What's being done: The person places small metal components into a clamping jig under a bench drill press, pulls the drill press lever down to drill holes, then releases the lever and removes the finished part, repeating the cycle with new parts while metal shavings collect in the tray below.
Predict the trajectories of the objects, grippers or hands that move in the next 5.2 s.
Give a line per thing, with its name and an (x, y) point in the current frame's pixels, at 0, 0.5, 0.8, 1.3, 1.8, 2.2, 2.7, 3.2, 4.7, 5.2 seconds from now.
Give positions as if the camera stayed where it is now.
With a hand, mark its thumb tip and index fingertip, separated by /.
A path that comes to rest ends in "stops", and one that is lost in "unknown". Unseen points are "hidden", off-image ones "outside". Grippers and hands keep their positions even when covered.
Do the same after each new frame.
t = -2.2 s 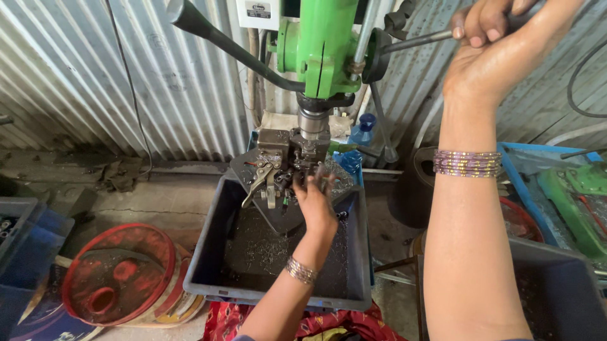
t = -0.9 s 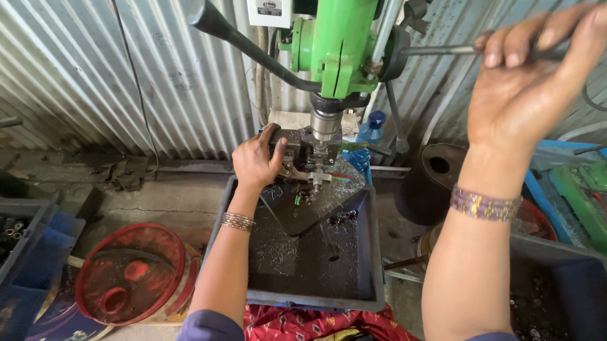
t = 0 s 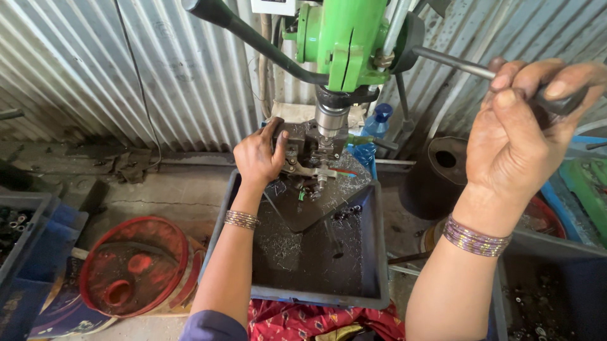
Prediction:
drill press feed lever: (486, 73) (485, 73) (486, 75) (486, 76) (486, 78) (485, 78) (485, 80) (486, 82) (483, 86) (482, 89)
right hand: (563, 107)/(532, 124) (546, 108)/(529, 122) (540, 107)/(532, 122) (530, 110)/(534, 122) (517, 112)/(535, 121) (509, 111)/(539, 118) (502, 112)/(541, 117) (510, 115)/(540, 123) (534, 123)/(530, 133) (541, 127)/(527, 140)

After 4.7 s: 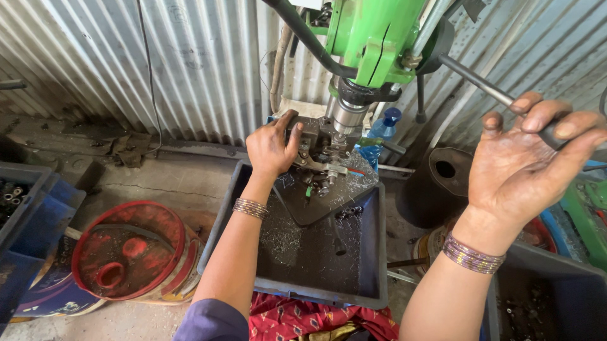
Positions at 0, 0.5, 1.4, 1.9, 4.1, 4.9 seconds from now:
drill press feed lever: (501, 97) (500, 99) (494, 102) (487, 103) (489, 26) (498, 25)
left hand: (301, 124)/(292, 111) (300, 123)/(292, 111) (300, 124)/(292, 111) (300, 123)/(292, 112) (337, 207)/(322, 179) (330, 173)/(333, 167)
right hand: (548, 135)/(543, 145) (554, 140)/(539, 151) (568, 148)/(533, 158) (565, 156)/(523, 164) outside/(556, 32) outside/(566, 24)

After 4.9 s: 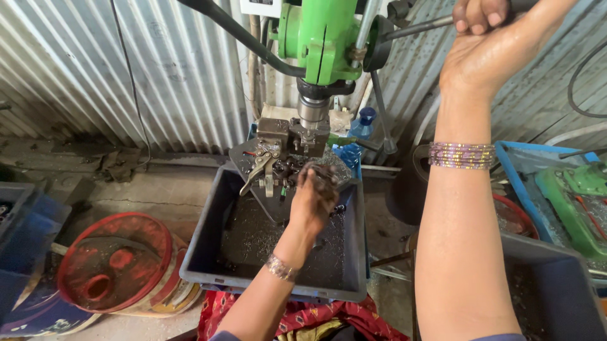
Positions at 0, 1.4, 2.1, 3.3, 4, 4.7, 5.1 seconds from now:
drill press feed lever: (444, 21) (459, 24) (454, 63) (445, 70) (444, 77) (442, 82) (442, 83)
left hand: (308, 173)/(312, 167) (282, 123)/(270, 118) (281, 121)/(271, 117) (278, 120)/(270, 117) stops
right hand: outside/(504, 17) outside/(526, 19) (532, 56)/(517, 73) (511, 87)/(498, 93) (504, 96)/(492, 105) (501, 103)/(488, 114) (499, 105)/(487, 119)

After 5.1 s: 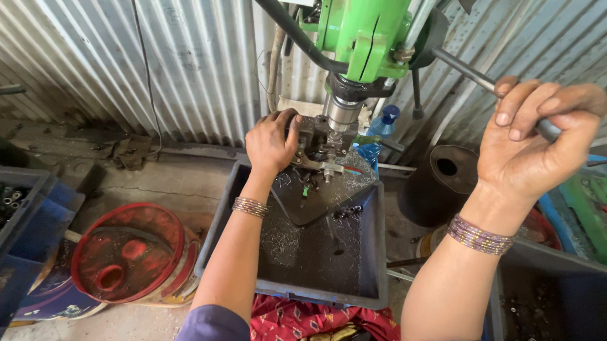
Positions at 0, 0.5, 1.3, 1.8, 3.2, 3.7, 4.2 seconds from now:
drill press feed lever: (489, 85) (486, 87) (477, 93) (468, 96) hidden hidden (492, 10)
left hand: (297, 117)/(292, 112) (299, 117)/(293, 112) (298, 117)/(293, 112) (305, 128)/(282, 103) (458, 242)/(461, 224) (332, 173)/(317, 155) (355, 189)/(351, 175)
right hand: (554, 112)/(539, 127) (553, 114)/(535, 131) (537, 124)/(522, 136) (523, 125)/(508, 135) unknown

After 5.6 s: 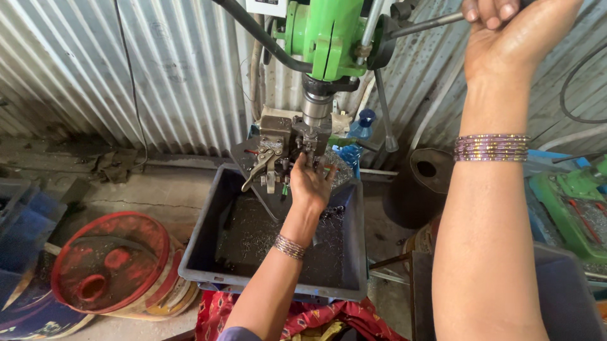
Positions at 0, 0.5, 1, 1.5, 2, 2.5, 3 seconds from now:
left hand: (301, 155)/(312, 146) (330, 188)/(326, 167) (318, 173)/(315, 164) (322, 176)/(321, 169) (302, 164)/(308, 157) (302, 162)/(311, 154) (307, 151)/(309, 150)

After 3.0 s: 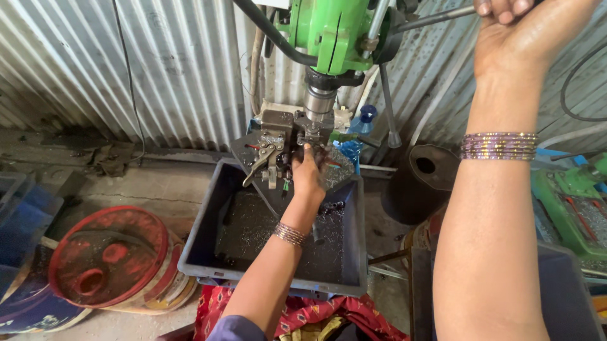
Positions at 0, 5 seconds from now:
left hand: (308, 146)/(309, 145) (275, 111)/(271, 111)

